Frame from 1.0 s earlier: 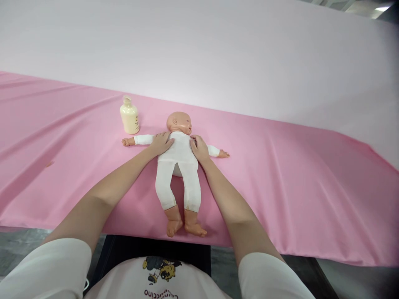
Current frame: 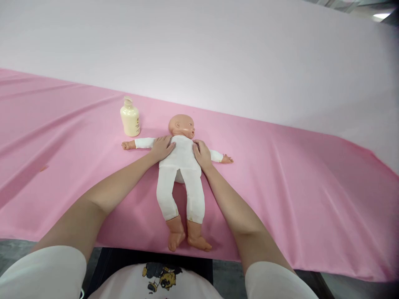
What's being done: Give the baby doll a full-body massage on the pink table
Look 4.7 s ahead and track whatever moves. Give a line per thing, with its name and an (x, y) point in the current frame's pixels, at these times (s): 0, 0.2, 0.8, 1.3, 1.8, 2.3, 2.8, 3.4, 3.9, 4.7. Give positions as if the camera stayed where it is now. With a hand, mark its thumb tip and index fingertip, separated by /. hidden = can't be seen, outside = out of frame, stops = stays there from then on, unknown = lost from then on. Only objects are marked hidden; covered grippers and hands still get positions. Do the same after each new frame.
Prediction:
left hand: (174, 143)/(174, 139) (170, 136)/(171, 133) (143, 108)/(138, 97) (150, 107)/(146, 96) (188, 115)/(194, 106) (190, 130)/(189, 121) (175, 124)/(178, 116) stops
right hand: (194, 144)/(192, 142) (195, 144)/(192, 142) (194, 144)/(192, 142) (198, 140)/(196, 137) (185, 118)/(180, 108) (194, 123)/(190, 118) (183, 125)/(183, 117) stops

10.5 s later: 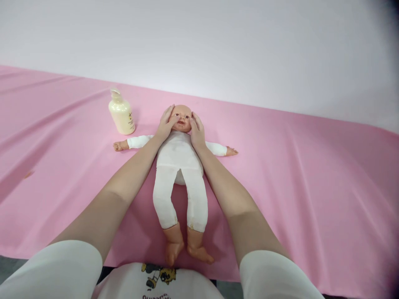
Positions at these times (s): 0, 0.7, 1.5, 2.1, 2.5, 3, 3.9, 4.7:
left hand: (177, 116)/(176, 105) (169, 109)/(174, 106) (176, 112)/(173, 107) (177, 112)/(173, 107) (172, 110)/(174, 107) (171, 109)/(174, 108) (184, 119)/(178, 107) (178, 115)/(177, 105)

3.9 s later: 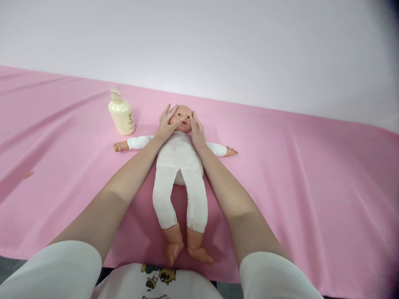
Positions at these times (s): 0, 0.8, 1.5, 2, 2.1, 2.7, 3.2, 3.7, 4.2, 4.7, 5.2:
left hand: (184, 120)/(178, 107) (178, 115)/(177, 105) (171, 112)/(175, 106) (178, 115)/(176, 106) (178, 115)/(176, 106) (178, 115)/(176, 106) (173, 112)/(175, 106) (170, 111)/(175, 106) (181, 119)/(176, 106) (179, 116)/(176, 106) (169, 110)/(174, 108)

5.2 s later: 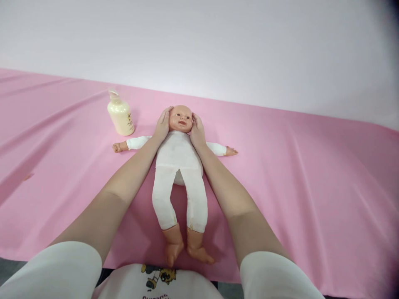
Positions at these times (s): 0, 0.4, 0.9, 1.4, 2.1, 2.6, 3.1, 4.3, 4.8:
left hand: (168, 111)/(173, 108) (175, 113)/(173, 107) (175, 113)/(173, 107) (168, 111)/(172, 107) (170, 112)/(173, 107) (184, 127)/(173, 106) (176, 118)/(173, 107) (181, 125)/(173, 106) (179, 124)/(173, 106)
right hand: (193, 117)/(191, 113) (190, 120)/(191, 111) (190, 120)/(191, 112) (185, 120)/(191, 111) (195, 116)/(192, 111) (182, 123)/(191, 110) (187, 119)/(191, 110) (180, 128)/(192, 111) (185, 126)/(192, 111)

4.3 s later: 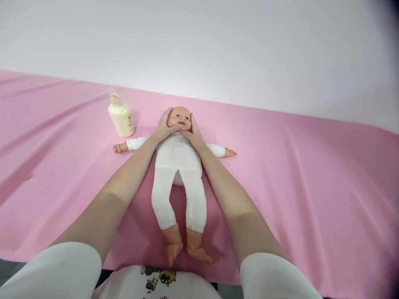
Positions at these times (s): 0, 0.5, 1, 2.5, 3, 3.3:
left hand: (181, 127)/(173, 108) (178, 125)/(172, 108) (171, 118)/(173, 108) (179, 127)/(177, 108) (171, 122)/(176, 108) (173, 121)/(176, 108)
right hand: (180, 129)/(192, 113) (185, 128)/(192, 113) (190, 122)/(190, 113) (182, 130)/(191, 113) (187, 122)/(191, 113) (185, 125)/(191, 113)

